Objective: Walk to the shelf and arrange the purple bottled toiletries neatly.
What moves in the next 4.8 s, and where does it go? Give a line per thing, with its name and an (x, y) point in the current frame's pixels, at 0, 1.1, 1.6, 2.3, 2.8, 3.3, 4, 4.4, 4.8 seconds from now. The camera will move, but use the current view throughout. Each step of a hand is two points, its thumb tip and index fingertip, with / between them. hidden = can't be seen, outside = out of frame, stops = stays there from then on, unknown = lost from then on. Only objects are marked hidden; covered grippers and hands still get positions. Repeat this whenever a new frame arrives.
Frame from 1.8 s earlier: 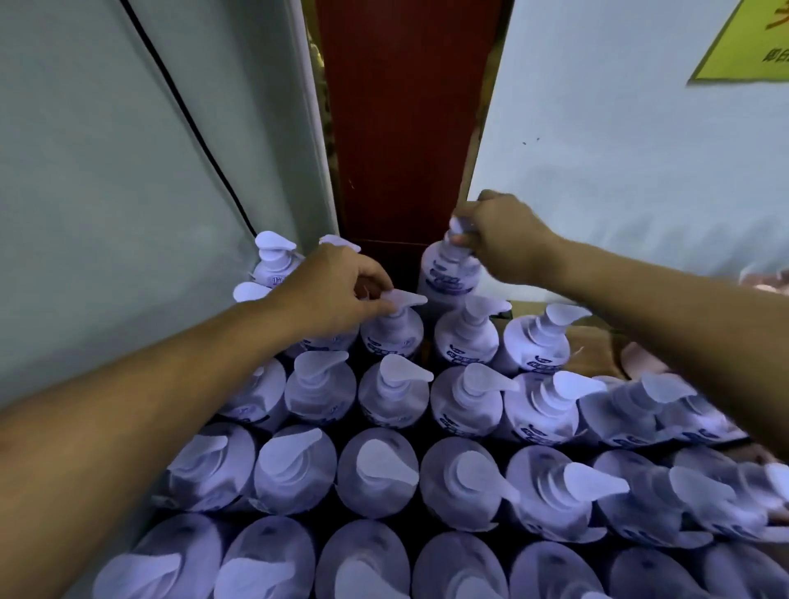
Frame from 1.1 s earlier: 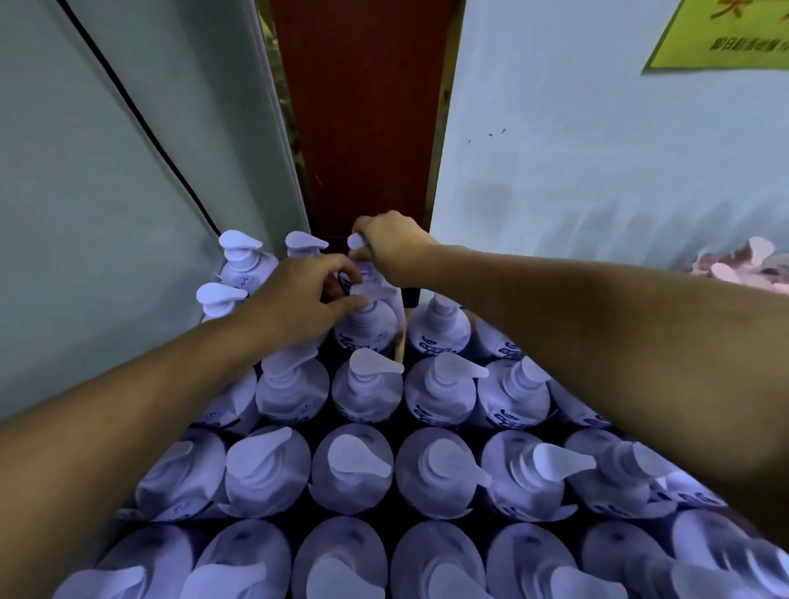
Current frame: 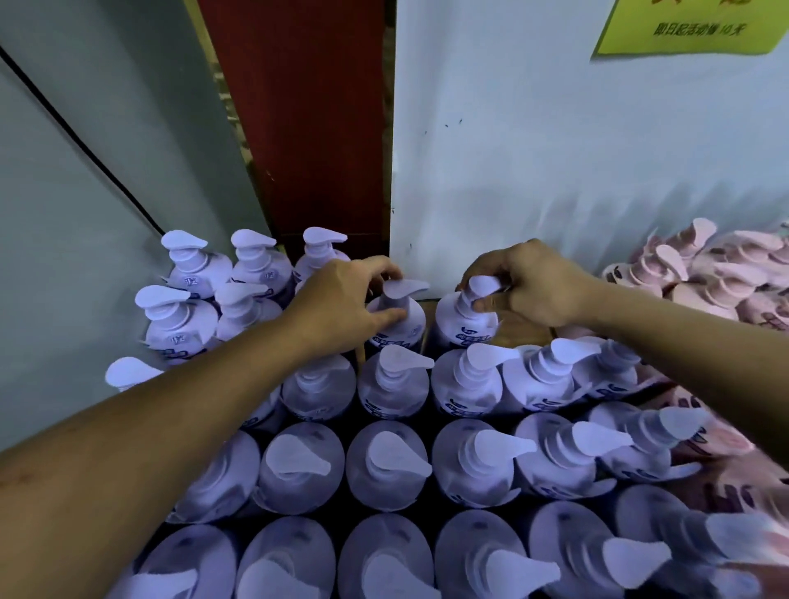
purple pump bottle: (607, 366) (569, 298) (412, 262) (397, 257) stops
purple pump bottle: (641, 441) (641, 441) (641, 441) (641, 441) (654, 446) (667, 449) (607, 288) (492, 257) (464, 266)
purple pump bottle: (672, 531) (672, 531) (672, 531) (672, 531) (672, 531) (670, 540) (662, 426) (612, 337) (549, 308)
left hand: (409, 310)/(404, 277) (410, 322)/(405, 278) (411, 302)/(396, 265) (379, 285)/(378, 279) (701, 419)/(673, 398) (706, 431)/(679, 415) (662, 223)/(632, 224) (520, 215)/(506, 211) (473, 245)/(461, 242)
right hand: (474, 303)/(464, 290) (580, 253)/(575, 241) (406, 236)/(409, 233) (450, 230)/(443, 209) (737, 409)/(736, 413) (719, 578)/(684, 525) (700, 426)/(691, 405) (632, 316)/(624, 298) (552, 279)/(546, 262)

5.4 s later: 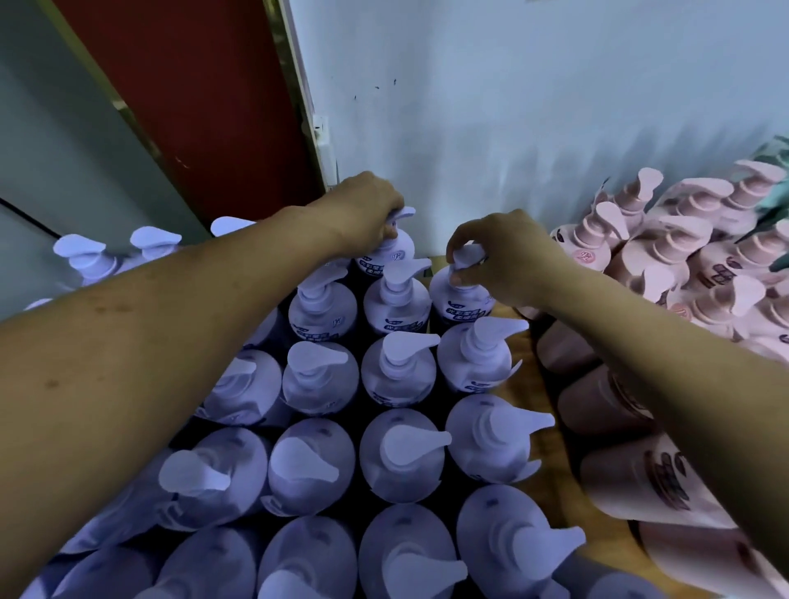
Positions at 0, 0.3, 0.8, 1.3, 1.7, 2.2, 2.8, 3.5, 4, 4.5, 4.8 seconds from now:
purple pump bottle: (610, 583) (610, 583) (610, 583) (610, 583) (610, 583) (610, 583) (610, 583) (582, 390) (559, 239) (456, 231) (442, 242)
left hand: (393, 220)/(380, 222) (390, 223)/(387, 215) (389, 213)/(383, 212) (409, 267)/(407, 256) (406, 273)/(400, 281) (384, 265)/(396, 257) (400, 268)/(405, 256) unknown
right hand: (458, 268)/(448, 257) (454, 273)/(452, 256) (462, 286)/(457, 238) (502, 298)/(492, 236) (467, 278)/(461, 266) (452, 277)/(445, 268) (582, 339)/(585, 333) unknown

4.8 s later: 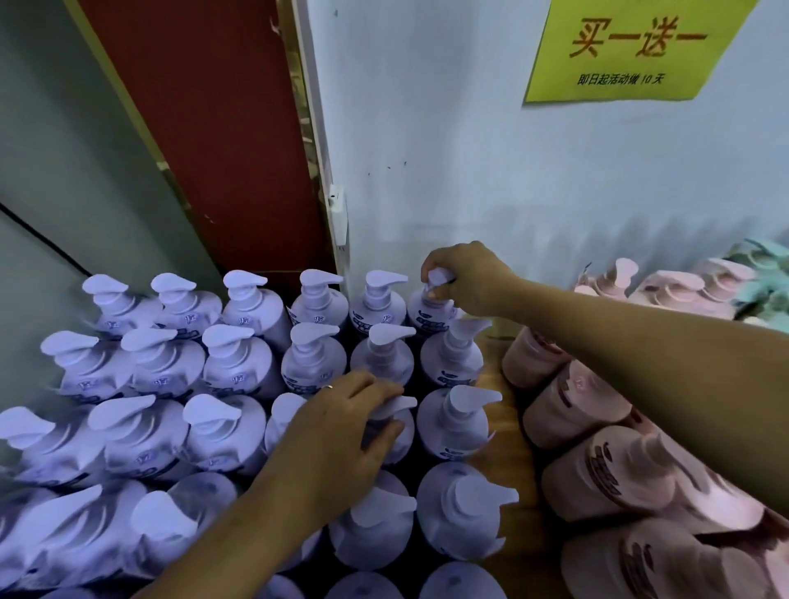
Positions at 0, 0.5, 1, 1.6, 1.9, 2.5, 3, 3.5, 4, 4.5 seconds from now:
left hand: (402, 423)/(406, 390) (402, 422)/(406, 389) (399, 421)/(404, 384) (412, 413)/(405, 384) (414, 412)/(407, 384) (408, 338)/(378, 341) (408, 295)/(398, 279) (383, 276)/(375, 267) (351, 244)/(357, 241) (332, 266)/(327, 283)
right hand: (434, 292)/(428, 281) (439, 292)/(432, 280) (436, 294)/(428, 268) (456, 316)/(438, 330) (455, 316)/(435, 333) (452, 297)/(431, 316) (451, 300)/(430, 315) (447, 311)/(436, 317) (461, 295)/(430, 313) (461, 299)/(439, 316)

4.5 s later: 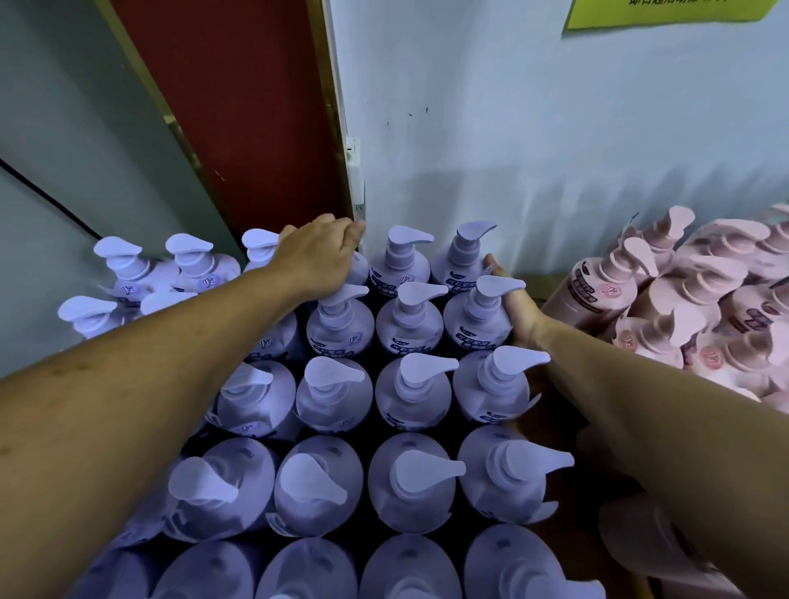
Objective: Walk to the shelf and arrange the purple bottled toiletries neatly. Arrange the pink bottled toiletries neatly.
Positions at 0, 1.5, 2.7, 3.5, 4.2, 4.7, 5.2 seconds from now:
pink pump bottle: (653, 541) (653, 541) (714, 560) (694, 561) outside outside outside
left hand: (357, 222)/(351, 242) outside outside outside/(766, 516) outside/(690, 581) outside outside
right hand: (494, 257)/(471, 275) outside outside outside outside outside outside

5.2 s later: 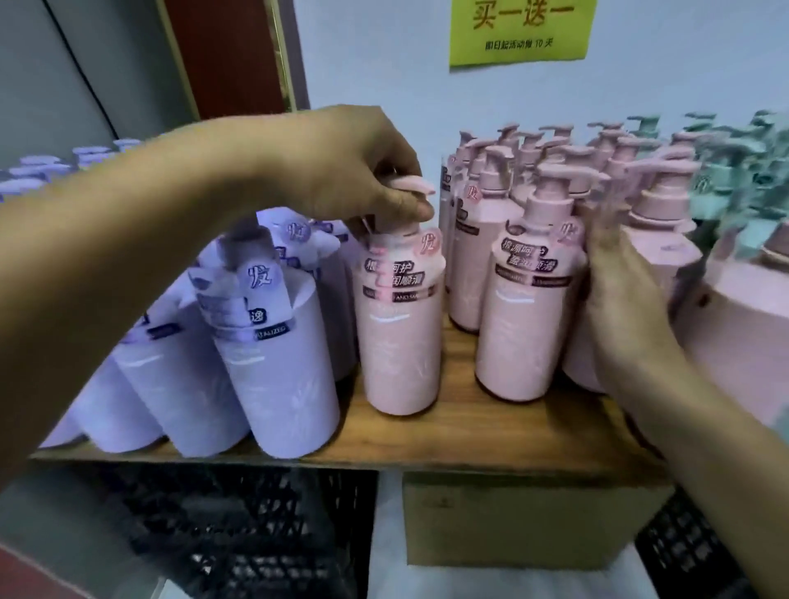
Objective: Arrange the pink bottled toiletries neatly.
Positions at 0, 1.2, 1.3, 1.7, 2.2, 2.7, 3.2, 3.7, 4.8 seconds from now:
pink pump bottle: (399, 315) (401, 350) (401, 349) (400, 345) (396, 352) (372, 353) stops
pink pump bottle: (530, 303) (505, 339) (504, 336) (502, 336) (498, 346) (475, 348) (485, 348) stops
pink pump bottle: (734, 340) (734, 340) (734, 340) (734, 340) (734, 340) (734, 340) (734, 340) (730, 347) (596, 340)
left hand: (432, 215)/(409, 213) (441, 393)/(346, 290) (446, 409)/(346, 325) (450, 422)/(348, 347) (439, 434)/(342, 360) (412, 437)/(329, 385) (532, 457)/(527, 403) (699, 405)/(687, 329) (648, 502)/(573, 395)
right hand: (580, 225)/(553, 209) (467, 387)/(535, 284) (457, 397)/(533, 291) (458, 407)/(530, 311) (455, 416)/(520, 320) (432, 421)/(495, 330) (635, 363)/(673, 315) (691, 346)/outside (574, 409)/(641, 280)

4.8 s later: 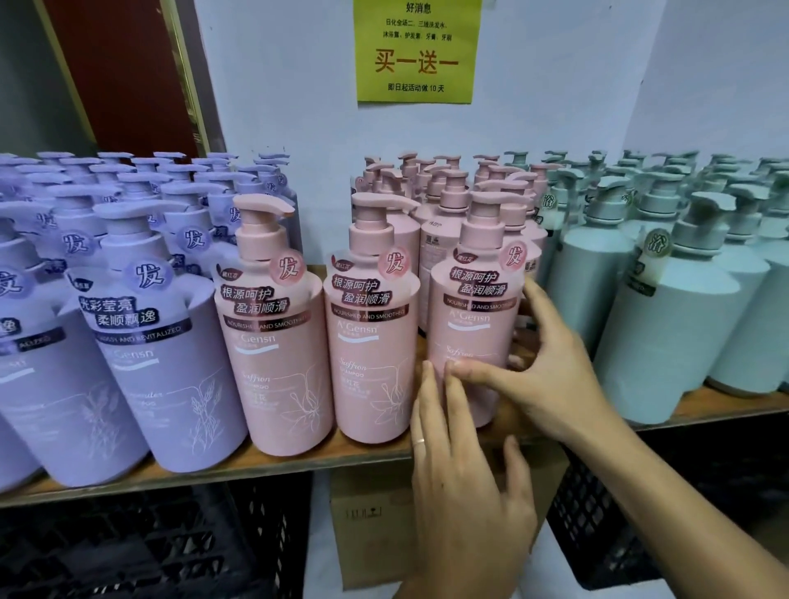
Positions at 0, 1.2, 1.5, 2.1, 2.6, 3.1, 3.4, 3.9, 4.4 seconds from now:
pink pump bottle: (473, 321) (461, 328) (461, 328) (461, 328) (468, 329) (466, 319) (466, 319) (466, 313) (463, 297)
pink pump bottle: (520, 241) (502, 241) (496, 232) (492, 228) (510, 230) (534, 246) (549, 263) stops
left hand: (516, 446)/(453, 365) (316, 91)/(339, 61) (328, 81)/(344, 72) (388, 160)/(392, 157) (507, 224)/(499, 209) (499, 209)/(492, 203) (499, 222)/(473, 218) (490, 222)/(474, 220) (430, 106)/(423, 131)
right hand: (454, 376)/(499, 269) (489, 219)/(492, 186) (497, 218)/(492, 199) (495, 213)/(475, 199) (506, 182)/(485, 204) (517, 209)/(509, 201) (538, 231)/(523, 221) (543, 243)/(523, 229) (505, 122)/(487, 160)

